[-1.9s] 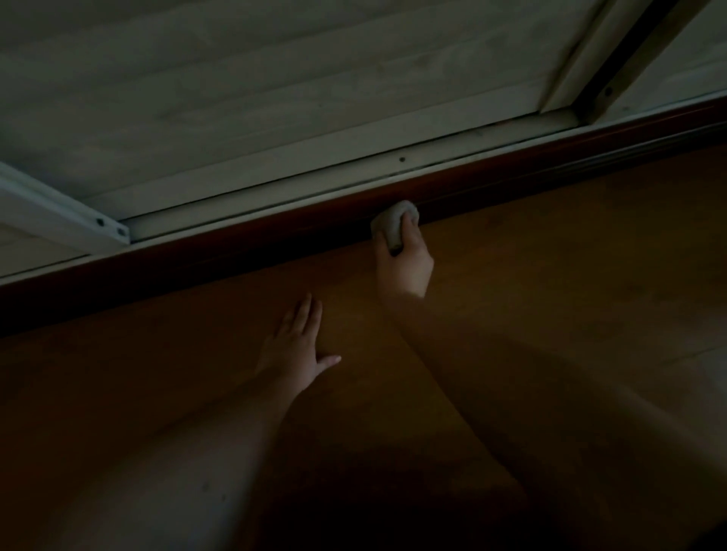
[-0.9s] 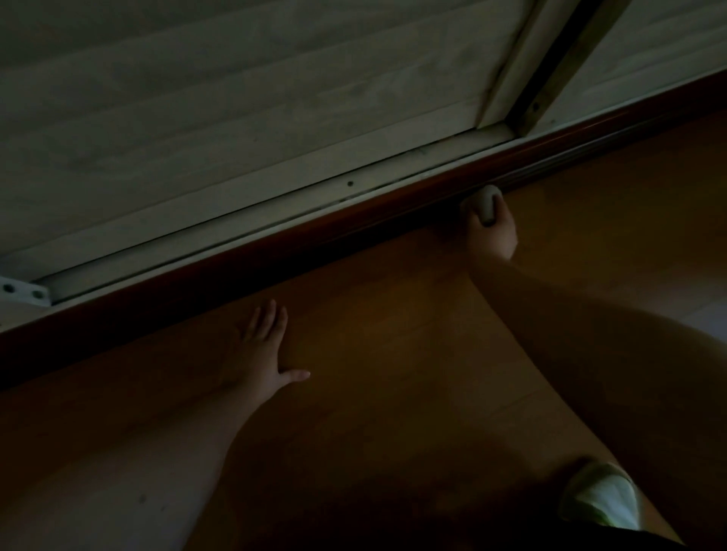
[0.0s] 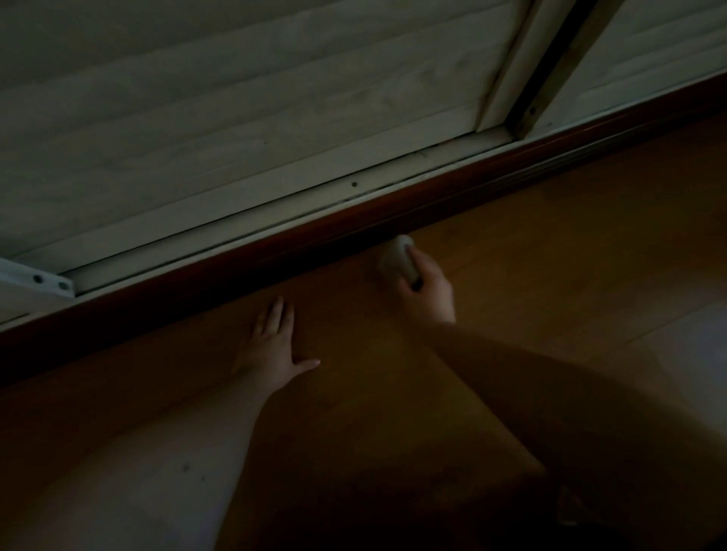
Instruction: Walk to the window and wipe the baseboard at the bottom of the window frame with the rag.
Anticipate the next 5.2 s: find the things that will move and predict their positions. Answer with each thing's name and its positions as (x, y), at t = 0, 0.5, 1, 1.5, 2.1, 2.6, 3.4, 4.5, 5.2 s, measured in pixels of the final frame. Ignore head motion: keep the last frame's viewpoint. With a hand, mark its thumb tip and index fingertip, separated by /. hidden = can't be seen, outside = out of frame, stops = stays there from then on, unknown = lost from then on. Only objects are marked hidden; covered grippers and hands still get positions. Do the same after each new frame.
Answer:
small gray rag: (399, 259) (503, 220) (457, 220) (331, 282) (514, 214) (446, 201) (560, 254) (593, 207) (604, 205)
left hand: (322, 360)/(289, 300) (356, 373)/(339, 296) (360, 371)/(329, 294) (361, 362)/(309, 306) (350, 343)/(308, 303) (376, 342)/(350, 290) (461, 359)/(447, 294) (518, 295)/(511, 245) (524, 292)/(515, 225)
right hand: (399, 282)/(409, 248) (493, 227)/(514, 211) (445, 232)/(460, 210) (333, 298)/(336, 263) (500, 219)/(524, 206) (434, 220)/(458, 193) (556, 260)/(580, 236) (580, 222)/(610, 192) (597, 217)/(618, 186)

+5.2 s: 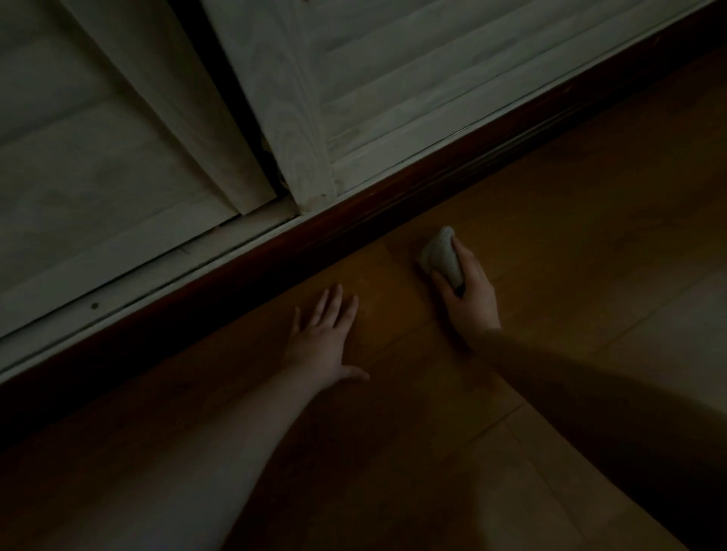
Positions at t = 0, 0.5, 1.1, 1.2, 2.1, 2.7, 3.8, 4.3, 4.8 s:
small gray rag: (442, 258) (485, 154) (349, 241) (345, 254) (378, 234) (463, 202) (375, 244) (395, 241) (456, 193)
left hand: (368, 374)/(353, 291) (370, 370)/(345, 290) (368, 364)/(325, 300) (359, 364)/(311, 301) (353, 363)/(313, 301) stops
right hand: (436, 274)/(454, 233) (469, 173)/(499, 139) (348, 268)/(358, 220) (352, 277)/(356, 230) (366, 252)/(388, 217) (461, 228)/(472, 189) (362, 267)/(388, 231) (398, 252)/(405, 223) (446, 215)/(469, 184)

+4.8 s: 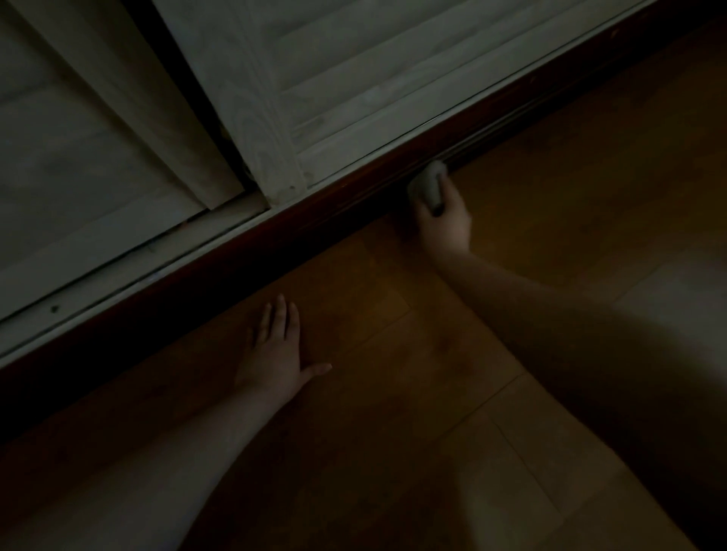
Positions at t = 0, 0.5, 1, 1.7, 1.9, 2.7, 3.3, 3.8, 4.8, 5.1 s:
small gray rag: (428, 185) (523, 244) (541, 258) (547, 238) (543, 237) (538, 236) (546, 132) (515, 121) (546, 115) (521, 112)
left hand: (331, 361)/(289, 299) (348, 344)/(333, 287) (407, 309)/(405, 258) (416, 314)/(400, 245) (443, 316)/(422, 239) (466, 297)/(425, 229) (469, 297)/(428, 229) (468, 300)/(434, 228) (426, 287)/(410, 215) (428, 288)/(411, 215)
right hand: (420, 207)/(442, 176) (512, 267)/(540, 233) (527, 276)/(563, 240) (537, 255)/(565, 219) (534, 251)/(563, 215) (531, 252)/(553, 218) (543, 146)/(564, 119) (517, 141)/(539, 108) (540, 129)/(566, 102) (514, 125)/(530, 101)

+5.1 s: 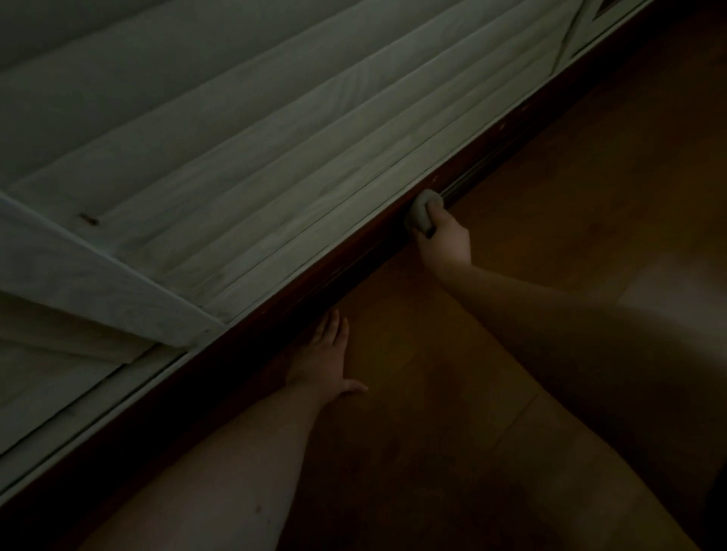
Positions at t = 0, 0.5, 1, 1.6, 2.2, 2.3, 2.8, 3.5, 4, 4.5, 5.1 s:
small gray rag: (424, 211) (373, 289) (464, 223) (393, 259) (494, 210) (490, 200) (440, 223) (390, 281) (506, 232) (563, 220) (577, 259)
left hand: (367, 386)/(343, 313) (373, 373)/(350, 303) (374, 370)/(352, 302) (376, 369)/(353, 303) (373, 370)/(353, 301) (374, 369)/(353, 302) (377, 370)/(354, 302) (375, 370)/(352, 300) (403, 326)/(391, 282) (462, 275)/(451, 232) (511, 291)/(489, 245)
right hand: (419, 225)/(431, 200) (377, 302)/(377, 268) (461, 229)/(478, 211) (391, 265)/(396, 250) (489, 223)/(510, 199) (486, 215)/(505, 189) (432, 239)/(453, 209) (396, 292)/(397, 261) (507, 243)/(514, 215) (563, 233)/(561, 205) (571, 281)/(589, 244)

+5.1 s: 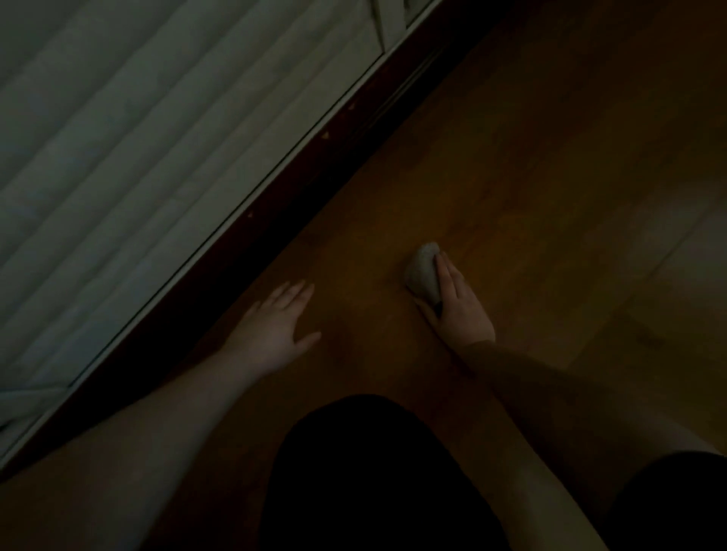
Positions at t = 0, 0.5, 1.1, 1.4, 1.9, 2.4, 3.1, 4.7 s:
small gray rag: (424, 274) (428, 274) (426, 274) (452, 188) (390, 161) (413, 99) (356, 137) (327, 212)
left hand: (322, 331)/(311, 279) (291, 316)/(303, 261) (296, 305)/(319, 240) (328, 308)/(328, 239) (333, 302)/(335, 238) (329, 297)/(336, 237) (361, 271)/(325, 228) (345, 299)/(320, 238)
right hand: (416, 299)/(438, 254) (422, 302)/(442, 256) (429, 295)/(431, 252) (449, 208)/(462, 158) (383, 177)/(405, 148) (410, 118)/(429, 87) (351, 162)/(362, 127) (331, 221)/(331, 201)

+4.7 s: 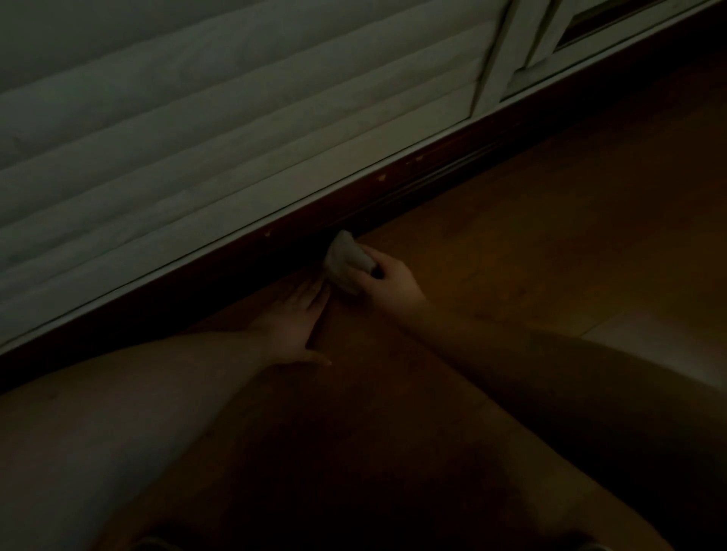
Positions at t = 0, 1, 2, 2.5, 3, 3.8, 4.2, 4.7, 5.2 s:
small gray rag: (348, 260) (434, 200) (448, 183) (337, 250) (470, 209) (510, 144) (405, 217) (474, 183) (443, 173)
left hand: (333, 360)/(327, 281) (333, 359)/(329, 280) (336, 361)/(331, 280) (335, 359)/(328, 282) (357, 338)/(361, 274) (402, 216)/(415, 164) (392, 194)/(417, 161) (400, 153)/(436, 100) (400, 155)/(439, 108)
right hand: (350, 272)/(355, 248) (424, 209)/(443, 191) (443, 196)/(462, 180) (336, 260)/(349, 232) (465, 219)/(485, 196) (493, 158)/(510, 136) (407, 242)/(405, 204) (474, 207)/(488, 172) (430, 198)/(443, 165)

